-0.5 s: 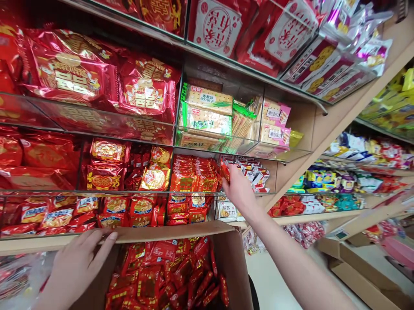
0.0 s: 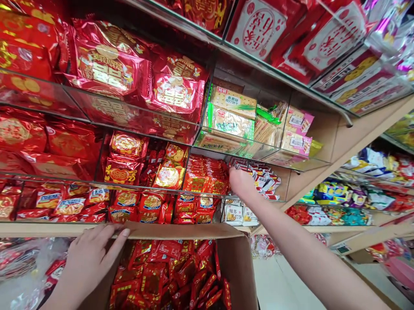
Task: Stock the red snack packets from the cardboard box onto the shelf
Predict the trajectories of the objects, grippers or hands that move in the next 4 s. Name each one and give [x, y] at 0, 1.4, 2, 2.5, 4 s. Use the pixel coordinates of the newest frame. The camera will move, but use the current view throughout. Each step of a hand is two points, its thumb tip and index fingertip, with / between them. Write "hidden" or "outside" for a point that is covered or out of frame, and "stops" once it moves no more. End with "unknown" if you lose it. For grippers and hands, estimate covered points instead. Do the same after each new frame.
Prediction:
left hand: [125, 235]/[121, 230] [122, 234]/[119, 232] [125, 233]/[119, 231] [126, 232]/[120, 230] [190, 249]/[184, 266]
right hand: [236, 175]/[233, 175] [221, 201]/[218, 204] [173, 285]/[168, 282] [181, 287]/[179, 290] [221, 243]/[214, 256]

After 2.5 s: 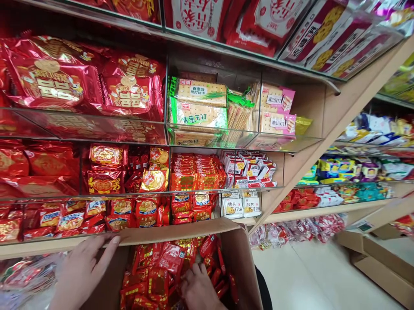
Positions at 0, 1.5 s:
left hand: [118, 242]/[113, 240] [175, 251]/[172, 269]
right hand: [184, 287]/[183, 290] [209, 242]/[204, 255]

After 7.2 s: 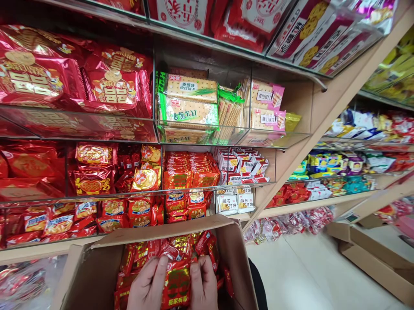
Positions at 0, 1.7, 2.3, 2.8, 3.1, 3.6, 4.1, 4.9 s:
red and gold snack packet: [177, 285] [183, 178] [175, 180] stops
red and gold snack packet: hidden [166, 262] [166, 262] [166, 262] [165, 259] [167, 258] [170, 256] [179, 259]
left hand: [170, 262]/[167, 275] [100, 245]/[101, 237] [100, 247]/[99, 241] [99, 246]/[99, 241] [100, 245]/[100, 241] [100, 245]/[100, 242] [138, 257]/[144, 239] [159, 244]/[163, 246]
right hand: [195, 264]/[194, 277] [188, 175]/[187, 168] [183, 176]/[178, 172] [167, 235]/[163, 234] [166, 287]/[167, 251] [163, 295]/[164, 272] [187, 239]/[188, 244] [198, 225]/[200, 243]

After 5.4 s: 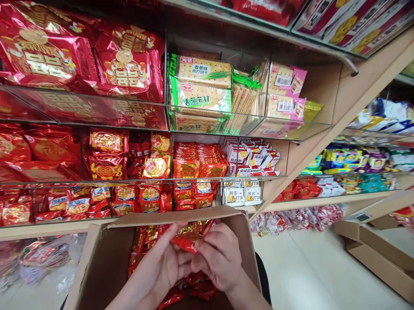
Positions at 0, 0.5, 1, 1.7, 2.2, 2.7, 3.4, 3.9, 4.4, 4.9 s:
red and gold snack packet: [186, 244] [188, 229] [193, 234] hidden hidden hidden hidden hidden hidden hidden
red and gold snack packet: hidden hidden hidden [183, 243] [183, 243] [183, 243] [181, 243] [183, 245] [187, 246] [177, 262]
left hand: [180, 227]/[190, 220] [183, 231]/[172, 205] [174, 237]/[169, 231] [121, 220]/[122, 224] [122, 221]/[123, 225] [121, 220]/[121, 224] [120, 222]/[119, 225] [119, 222]/[118, 226] [119, 221]/[119, 225] [170, 242]/[171, 249]
right hand: [199, 258]/[195, 251] [197, 234]/[195, 228] [190, 239]/[190, 225] [190, 133]/[194, 127] [190, 133]/[193, 129] unknown

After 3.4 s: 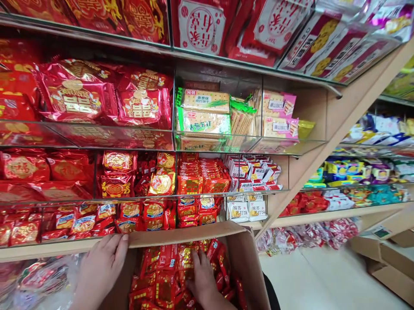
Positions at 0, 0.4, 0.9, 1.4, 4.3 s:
red and gold snack packet: [186, 263] [188, 264] [193, 265] [184, 283] hidden
left hand: [127, 239]/[126, 242] [127, 239]/[125, 244] [127, 238]/[126, 242] [177, 261]/[177, 269] [123, 243]/[118, 243]
right hand: [193, 282]/[195, 248] [190, 264]/[196, 251] [200, 259]/[199, 259] [197, 261]/[192, 262] [190, 152]/[192, 147]

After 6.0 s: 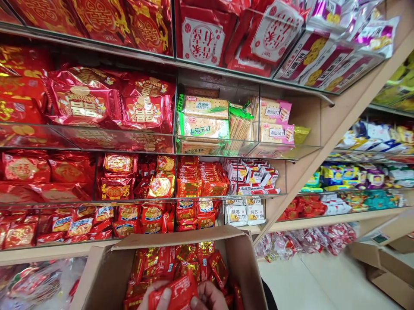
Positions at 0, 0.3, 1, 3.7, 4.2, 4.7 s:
red and gold snack packet: hidden [185, 297] [188, 280] hidden hidden hidden

